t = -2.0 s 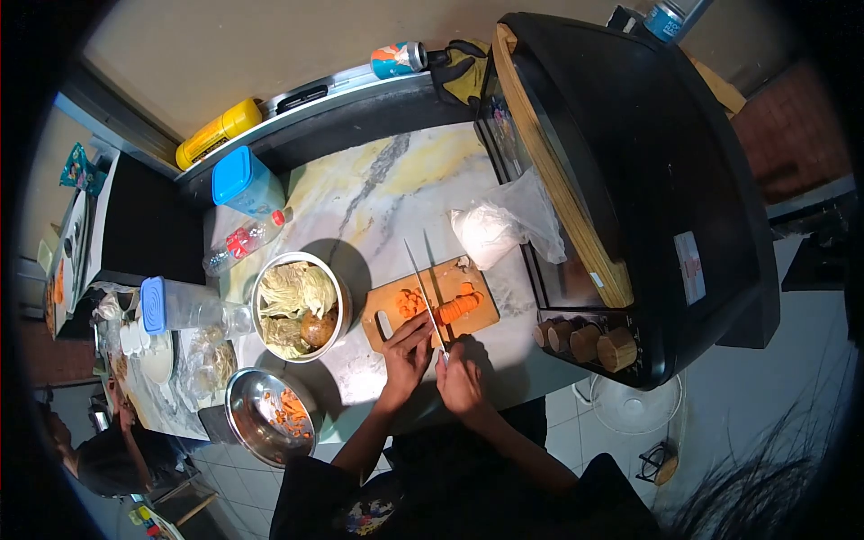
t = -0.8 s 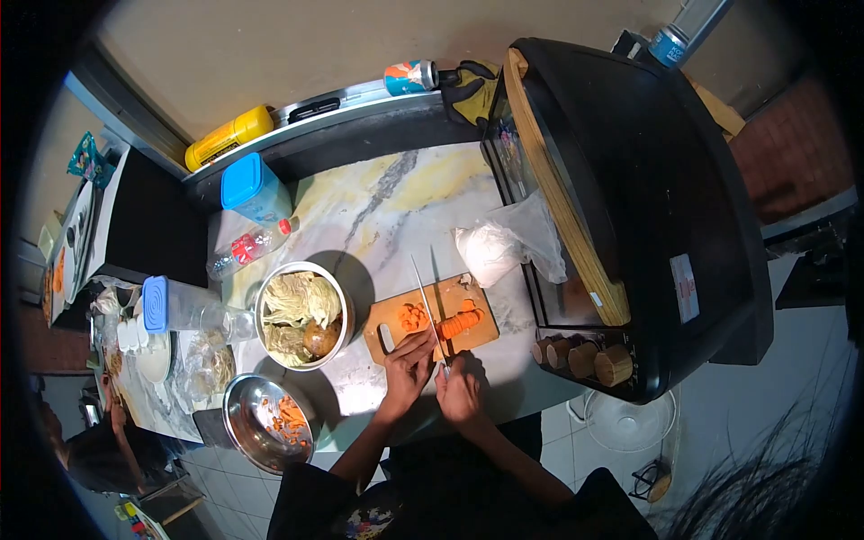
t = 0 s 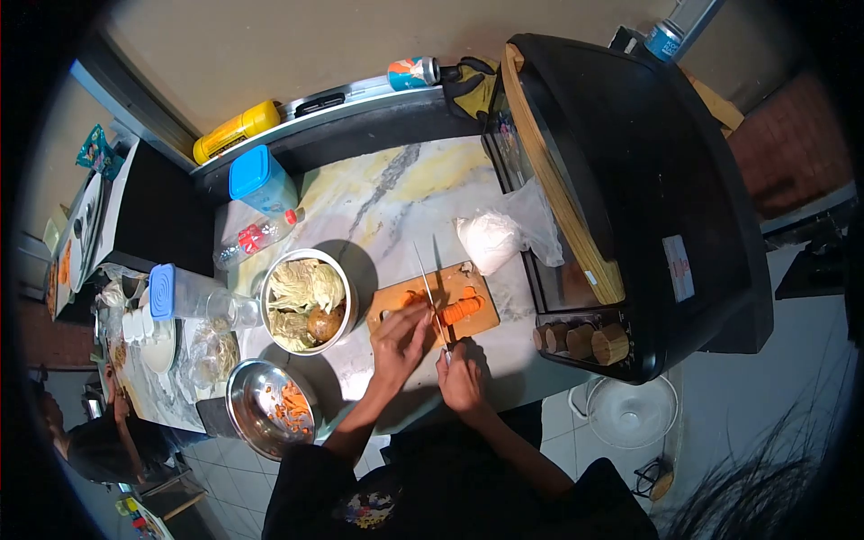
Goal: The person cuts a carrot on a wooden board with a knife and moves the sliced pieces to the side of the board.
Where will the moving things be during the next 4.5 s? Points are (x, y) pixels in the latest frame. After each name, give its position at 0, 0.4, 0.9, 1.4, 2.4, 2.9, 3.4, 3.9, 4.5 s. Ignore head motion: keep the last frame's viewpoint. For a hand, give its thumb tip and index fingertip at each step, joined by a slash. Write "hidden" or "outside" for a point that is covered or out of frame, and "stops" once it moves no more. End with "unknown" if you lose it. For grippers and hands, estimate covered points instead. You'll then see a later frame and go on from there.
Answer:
kitchen knife: (432, 302) (440, 314) stops
left hand: (425, 320)/(426, 308) (467, 258)/(479, 230) (472, 266)/(487, 235) (470, 265)/(483, 236) (479, 250)/(484, 221) (480, 248)/(483, 218) (484, 253)/(483, 212) (479, 256)/(476, 218) (483, 258)/(482, 220)

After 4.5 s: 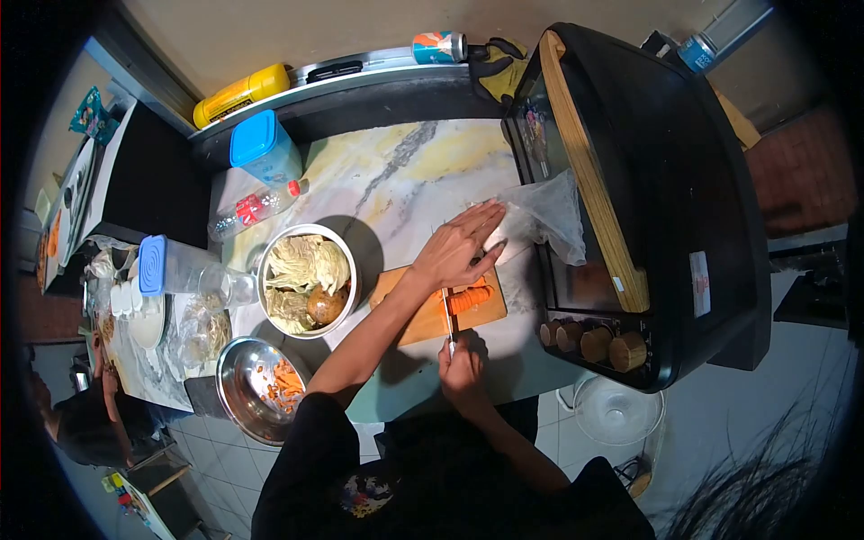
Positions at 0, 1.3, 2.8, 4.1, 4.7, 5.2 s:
small carrot piece: hidden hidden (441, 309) (443, 315) (410, 306) (411, 298)
left hand: (501, 248)/(503, 209) (496, 234)/(486, 186) (439, 321)/(437, 301) (442, 325)/(444, 306) (410, 319)/(404, 296) (417, 309)/(410, 287)

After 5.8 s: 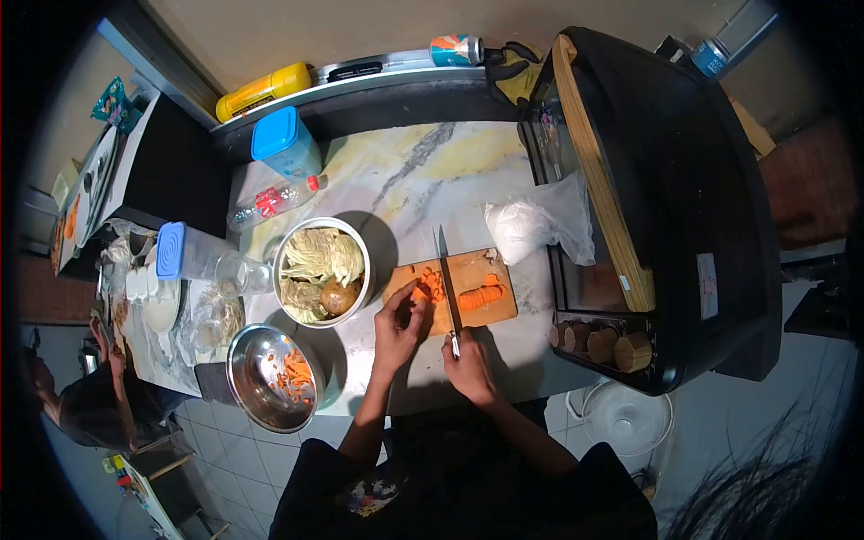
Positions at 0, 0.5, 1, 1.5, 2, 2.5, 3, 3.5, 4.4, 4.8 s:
small carrot piece: hidden (438, 311) (455, 310) stops
left hand: (423, 304)/(417, 284) (440, 326)/(438, 300) (449, 322)/(449, 301) stops

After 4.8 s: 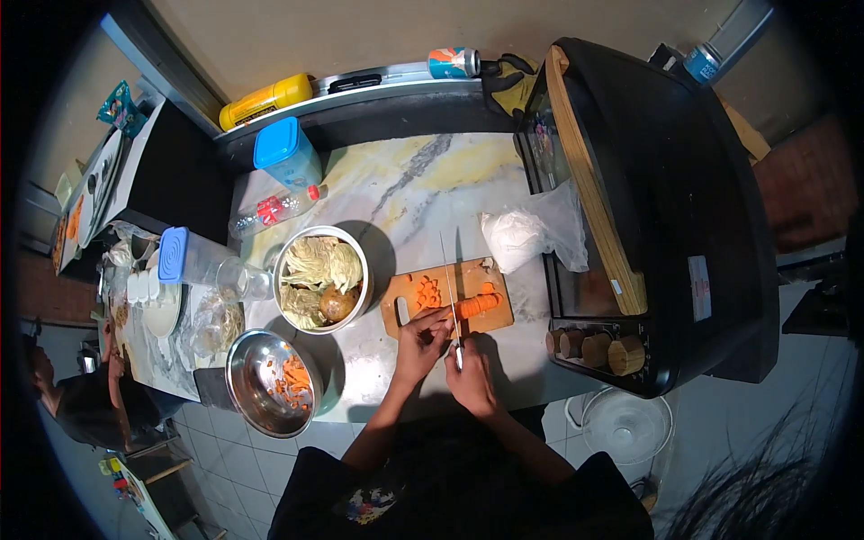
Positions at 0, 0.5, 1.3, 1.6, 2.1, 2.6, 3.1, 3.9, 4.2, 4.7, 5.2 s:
right hand: (449, 350)/(456, 350) (449, 350)/(457, 349) (449, 351)/(458, 345) (449, 353)/(457, 345) (448, 354)/(459, 343) (448, 351)/(460, 345) (447, 352)/(460, 342) (445, 350)/(459, 327) (449, 344)/(456, 337) stops

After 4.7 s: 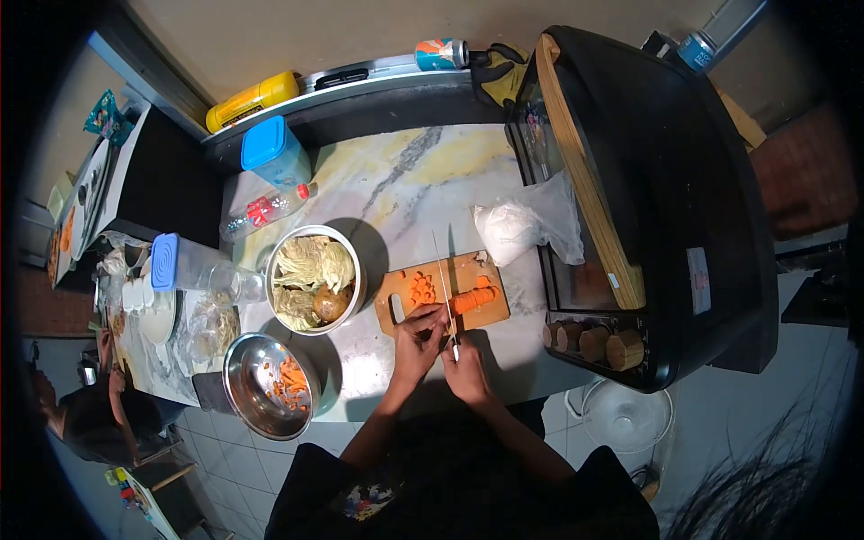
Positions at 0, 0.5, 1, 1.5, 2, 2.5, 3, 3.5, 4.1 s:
left hand: (442, 320)/(447, 311) (441, 318)/(443, 308) (443, 318)/(443, 308) (431, 294)/(432, 280) (479, 262)/(492, 245) (487, 251)/(492, 235) (484, 242)/(491, 225) (483, 237)/(494, 220) (491, 247)/(498, 234)

